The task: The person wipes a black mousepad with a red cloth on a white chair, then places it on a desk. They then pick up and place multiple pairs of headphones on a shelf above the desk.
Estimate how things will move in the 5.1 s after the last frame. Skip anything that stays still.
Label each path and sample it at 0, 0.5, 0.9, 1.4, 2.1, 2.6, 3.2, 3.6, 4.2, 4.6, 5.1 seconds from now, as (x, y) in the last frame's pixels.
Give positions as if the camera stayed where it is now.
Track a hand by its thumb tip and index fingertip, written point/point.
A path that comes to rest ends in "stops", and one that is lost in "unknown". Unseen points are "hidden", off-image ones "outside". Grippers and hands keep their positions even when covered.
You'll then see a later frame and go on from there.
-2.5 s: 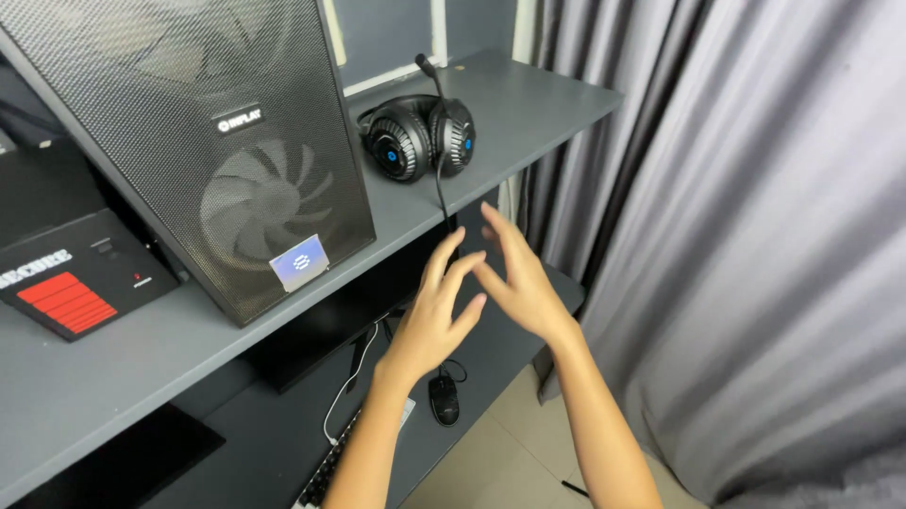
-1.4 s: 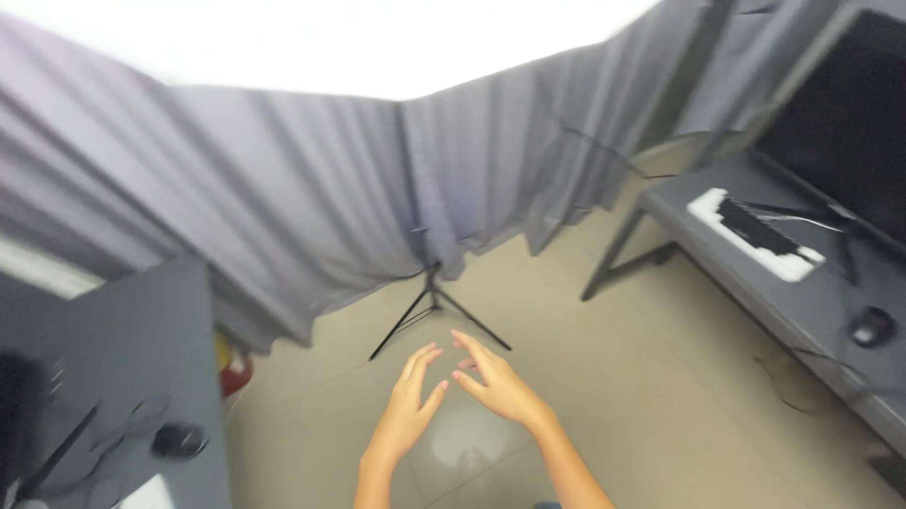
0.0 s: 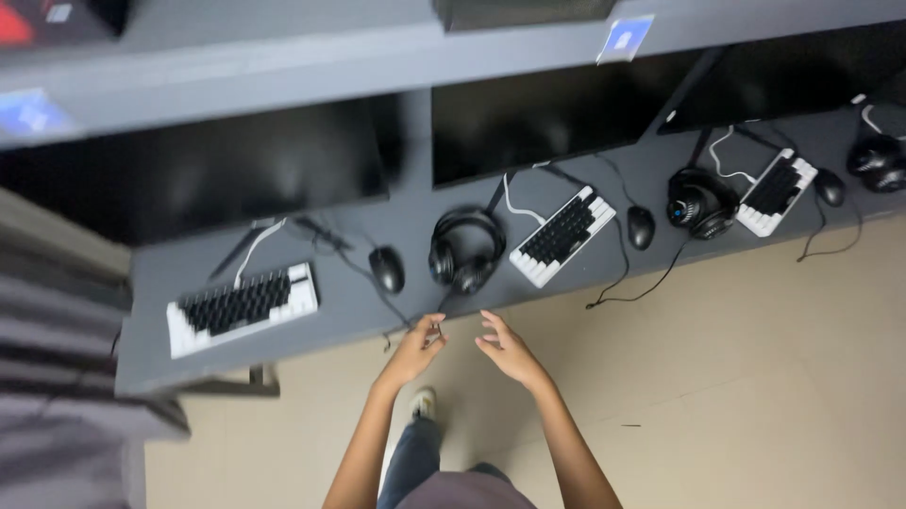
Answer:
black over-ear headphones: (466, 252) (477, 247) (471, 251) (451, 279) (321, 164) outside outside stops
left hand: (447, 337)/(441, 317) (453, 288)/(439, 252) (457, 289)/(440, 251) (442, 325)/(405, 275) (334, 280)/(217, 200) (228, 65)/outside (187, 45)/outside (441, 186)/(449, 151) (682, 297)/(688, 277) (681, 275)/(682, 259) (672, 241)/(673, 203)
right hand: (478, 341)/(485, 311) (470, 290)/(498, 263) (462, 294)/(488, 262) (451, 331)/(485, 282) (357, 289)/(427, 176) (282, 52)/outside (285, 30)/outside (444, 178)/(462, 109) (681, 297)/(694, 266) (696, 286)/(709, 267) (674, 245)/(721, 218)

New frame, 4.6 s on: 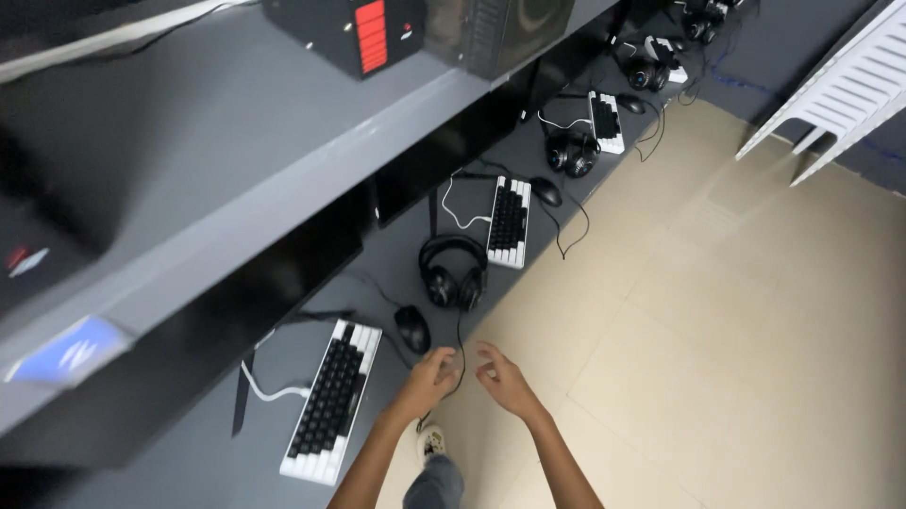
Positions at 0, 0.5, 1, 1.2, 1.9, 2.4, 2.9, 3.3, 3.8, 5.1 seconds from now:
black over-ear headphones: (453, 271) (451, 283) (454, 286) (447, 294) (440, 254) (240, 113) (194, 108) (171, 108) stops
left hand: (456, 373)/(452, 351) (448, 317)/(431, 280) (452, 318)/(430, 286) (453, 333)/(425, 302) (477, 331)/(427, 301) (315, 238)/(194, 183) (241, 202)/(120, 137) (279, 246)/(199, 191) (447, 330)/(442, 301) (596, 201)/(586, 189)
right hand: (477, 373)/(479, 344) (452, 321)/(474, 275) (462, 318)/(474, 281) (468, 329)/(473, 286) (490, 320)/(505, 252) (338, 216)/(369, 92) (270, 112)/(267, 34) (297, 165)/(299, 88) (451, 291)/(454, 254) (621, 207)/(618, 188)

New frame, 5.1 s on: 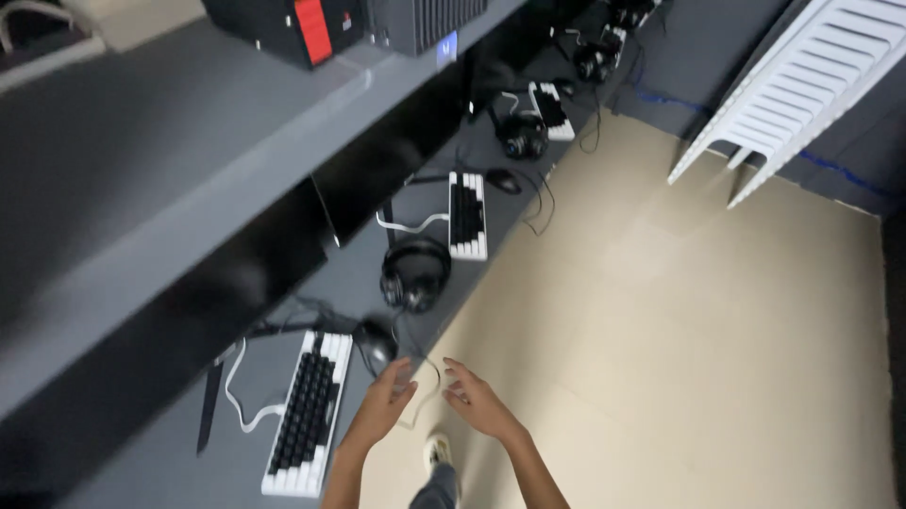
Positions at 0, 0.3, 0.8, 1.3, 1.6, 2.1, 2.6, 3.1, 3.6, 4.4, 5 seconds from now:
black over-ear headphones: (415, 273) (415, 273) (426, 280) (414, 295) (432, 310) (439, 288) (200, 175) (102, 151) (64, 122) hidden hidden
left hand: (415, 385)/(408, 360) (398, 331)/(384, 315) (415, 315)/(395, 287) (405, 340)/(371, 332) (423, 367)/(380, 361) (445, 360)/(388, 347) (259, 275)/(134, 255) (130, 205)/outside (115, 203)/outside (520, 230)/(512, 200) (571, 209)/(561, 192)
right hand: (446, 394)/(447, 358) (443, 337)/(450, 305) (421, 319)/(443, 288) (432, 335)/(442, 291) (462, 359)/(468, 308) (472, 353)/(484, 288) (292, 246)/(310, 154) (172, 147)/(174, 65) (145, 144)/(144, 62) (513, 225)/(502, 190) (570, 225)/(564, 201)

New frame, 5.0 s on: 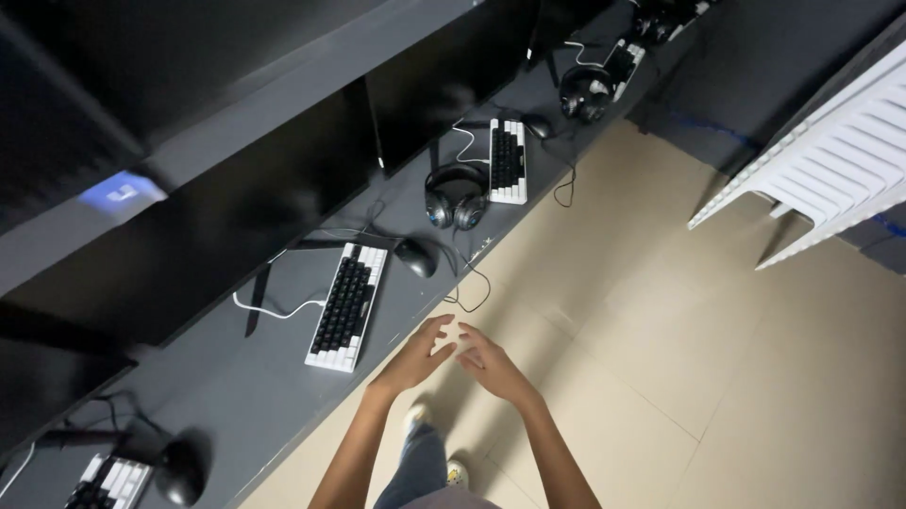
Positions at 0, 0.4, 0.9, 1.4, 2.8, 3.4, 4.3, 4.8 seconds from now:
black over-ear headphones: (456, 197) (456, 197) (465, 208) (460, 209) outside outside hidden hidden
left hand: (456, 347)/(453, 316) (448, 291)/(443, 271) (449, 246)/(431, 219) (451, 255)/(427, 237) (238, 95)/(104, 36) (184, 65)/(79, 17) (573, 132)/(572, 114) (606, 160)/(600, 143)
right hand: (460, 359)/(462, 322) (473, 300)/(478, 274) (465, 249)/(486, 213) (469, 251)/(478, 213) (281, 44)/outside (238, 14)/outside (575, 125)/(567, 88) (614, 160)/(611, 140)

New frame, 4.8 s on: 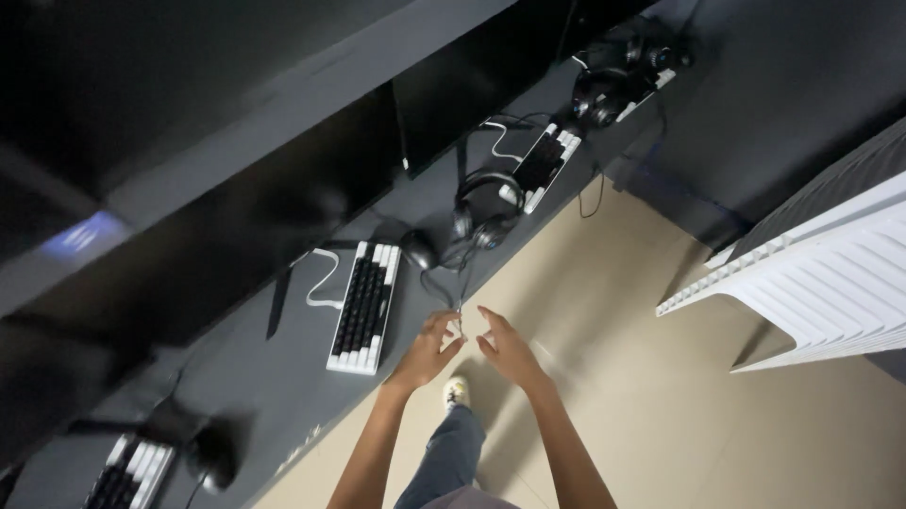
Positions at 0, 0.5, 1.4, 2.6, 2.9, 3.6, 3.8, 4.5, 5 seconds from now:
black over-ear headphones: (487, 209) (487, 209) (473, 192) outside outside outside stops
left hand: (463, 342)/(459, 314) (452, 276)/(442, 246) (456, 239)/(432, 210) (282, 108)/(161, 38) (257, 84)/(131, 8) (444, 175)/(447, 159) (535, 170)/(538, 160) (616, 158)/(614, 154) (561, 156)/(549, 139)
right hand: (477, 337)/(479, 306) (488, 278)/(509, 244) (476, 247)/(498, 205) (318, 82)/outside (265, 38)/outside (467, 174)/(460, 118) (534, 173)/(532, 134) (622, 169)/(620, 149) (586, 164)/(595, 135)

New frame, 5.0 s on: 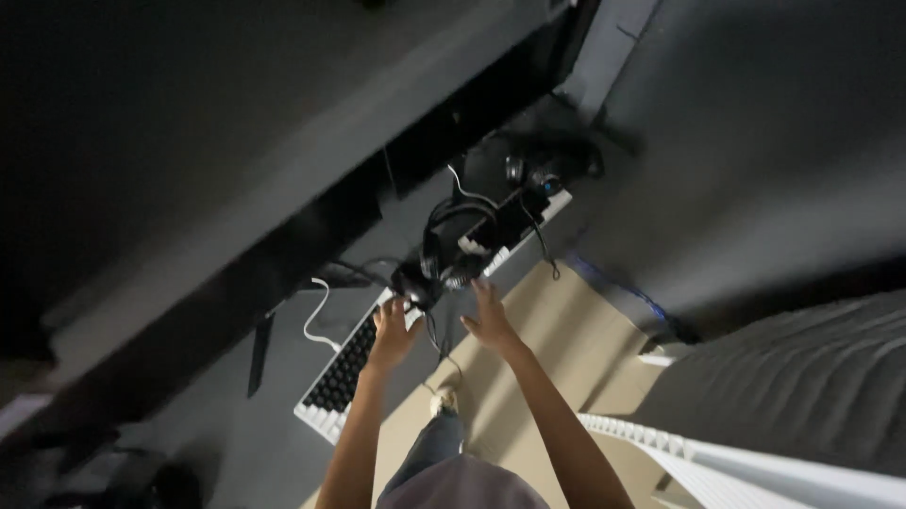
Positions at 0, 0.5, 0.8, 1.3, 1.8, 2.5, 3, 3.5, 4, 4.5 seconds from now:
black over-ear headphones: (459, 243) (457, 237) (457, 236) (465, 237) (475, 286) (242, 166) (113, 49) (106, 36) (106, 36) hidden
left hand: (420, 318)/(405, 295) (425, 271)/(431, 275) (444, 268)/(421, 238) (444, 270)/(414, 243) (466, 351)/(418, 318) (325, 341)/(179, 327) (200, 193)/(31, 123) (339, 334)/(324, 287) (514, 248)/(512, 222) (502, 209)/(498, 207)
right hand: (460, 319)/(474, 281) (445, 289)/(460, 255) (441, 279)/(461, 249) (458, 281)/(479, 250) (500, 368)/(525, 311) (367, 301)/(415, 186) (180, 69)/outside (333, 247)/(309, 176) (512, 221)/(504, 191) (538, 220)/(550, 181)

